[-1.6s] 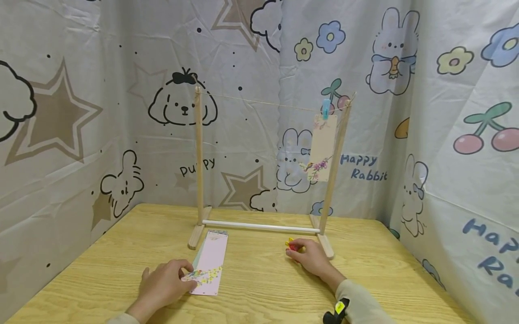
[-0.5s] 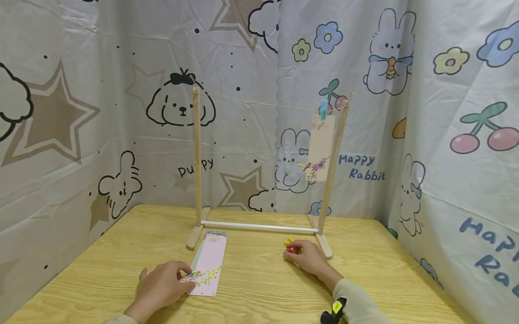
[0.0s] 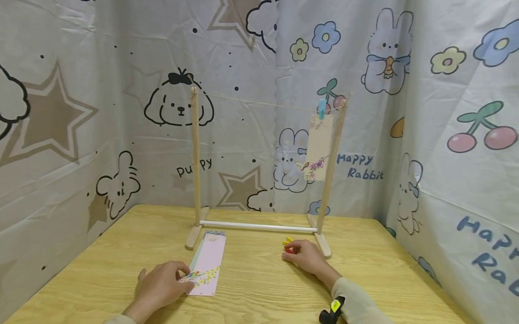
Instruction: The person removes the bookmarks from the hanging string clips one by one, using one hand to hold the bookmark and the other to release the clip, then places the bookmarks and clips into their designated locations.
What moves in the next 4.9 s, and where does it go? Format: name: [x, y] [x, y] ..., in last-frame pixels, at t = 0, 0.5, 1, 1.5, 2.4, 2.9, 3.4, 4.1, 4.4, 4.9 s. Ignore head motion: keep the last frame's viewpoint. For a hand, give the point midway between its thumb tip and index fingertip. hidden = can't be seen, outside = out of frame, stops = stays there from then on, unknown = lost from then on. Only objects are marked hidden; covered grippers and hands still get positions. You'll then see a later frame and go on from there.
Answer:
left hand: [195, 276] [195, 276] [194, 277] [194, 277] [194, 273] [194, 269] [196, 266] [198, 263] [200, 259] [201, 251]
right hand: [282, 250] [282, 250] [281, 250] [281, 251] [281, 250] [282, 249] [285, 243] [284, 242] [286, 239] [288, 232]

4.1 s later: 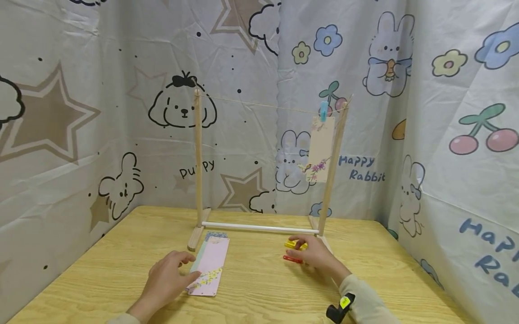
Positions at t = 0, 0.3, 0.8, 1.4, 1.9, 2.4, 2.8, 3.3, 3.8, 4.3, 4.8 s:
left hand: [200, 263] [203, 260] [203, 251] [206, 248] [211, 242] [217, 236] [225, 227] [232, 221] [238, 213] [245, 205] [251, 198]
right hand: [286, 243] [288, 241] [290, 233] [292, 231] [296, 224] [303, 214] [308, 206] [314, 197] [321, 186] [325, 177] [328, 168]

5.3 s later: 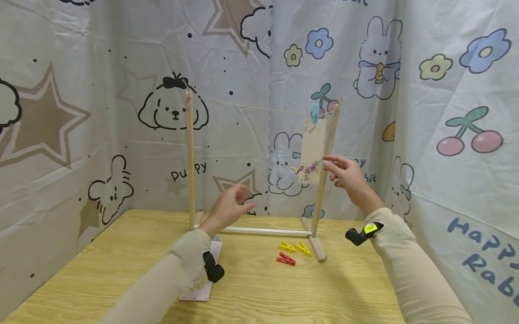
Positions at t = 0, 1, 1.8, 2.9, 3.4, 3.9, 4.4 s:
left hand: [253, 196] [271, 181] [289, 168] [296, 173] stops
right hand: [321, 160] [323, 148] [319, 136] [322, 113] [316, 105] stops

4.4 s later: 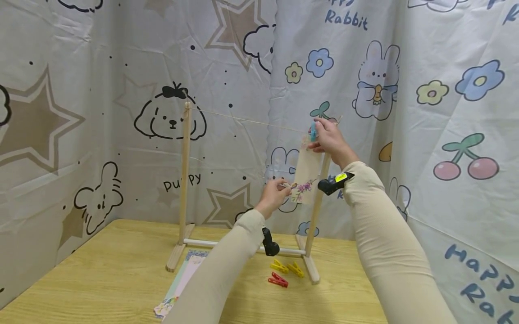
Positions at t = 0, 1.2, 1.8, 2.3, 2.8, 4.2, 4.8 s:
blue clothespin: [313, 132] [314, 134] [316, 131] [318, 127] [319, 124] [318, 131] [320, 134]
right hand: [313, 121] [315, 125] [319, 125] [322, 121] [324, 118] [318, 124] [321, 127]

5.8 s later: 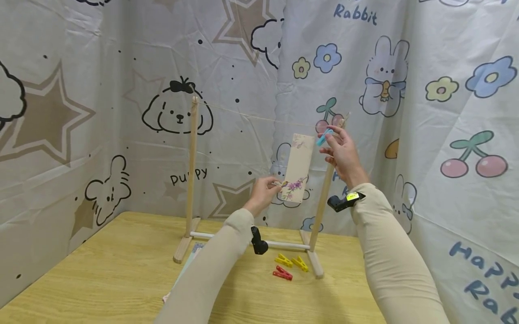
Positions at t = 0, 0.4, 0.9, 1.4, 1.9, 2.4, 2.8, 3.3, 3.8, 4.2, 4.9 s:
cream bookmark with purple flowers: [298, 168] [296, 172] [290, 174] [288, 175] [284, 179] [280, 185] [281, 189] [276, 196] [273, 205] [269, 208] [261, 216]
blue clothespin: [324, 137] [323, 142] [317, 148] [317, 153] [318, 163] [317, 171] [317, 178] [318, 192] [313, 201] [309, 209] [306, 220]
left hand: [281, 186] [279, 188] [273, 191] [270, 193] [267, 196] [264, 203] [265, 208] [260, 215] [257, 223] [253, 226] [247, 234]
right hand: [324, 130] [322, 135] [316, 140] [316, 147] [316, 154] [315, 162] [315, 170] [317, 183] [310, 192] [307, 199] [305, 209]

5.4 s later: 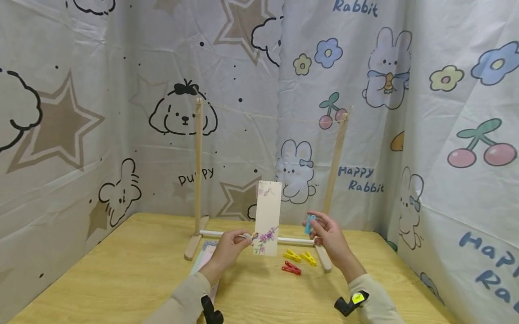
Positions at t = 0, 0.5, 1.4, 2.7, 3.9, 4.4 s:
cream bookmark with purple flowers: [268, 218] [262, 220] [239, 235] [212, 267] [209, 275] [209, 276]
blue clothespin: [310, 225] [311, 232] [313, 251] [311, 265] [308, 264] [306, 266]
left hand: [253, 235] [247, 238] [222, 249] [200, 274] [199, 279] [198, 281]
right hand: [307, 213] [308, 222] [310, 240] [304, 253] [301, 256] [301, 259]

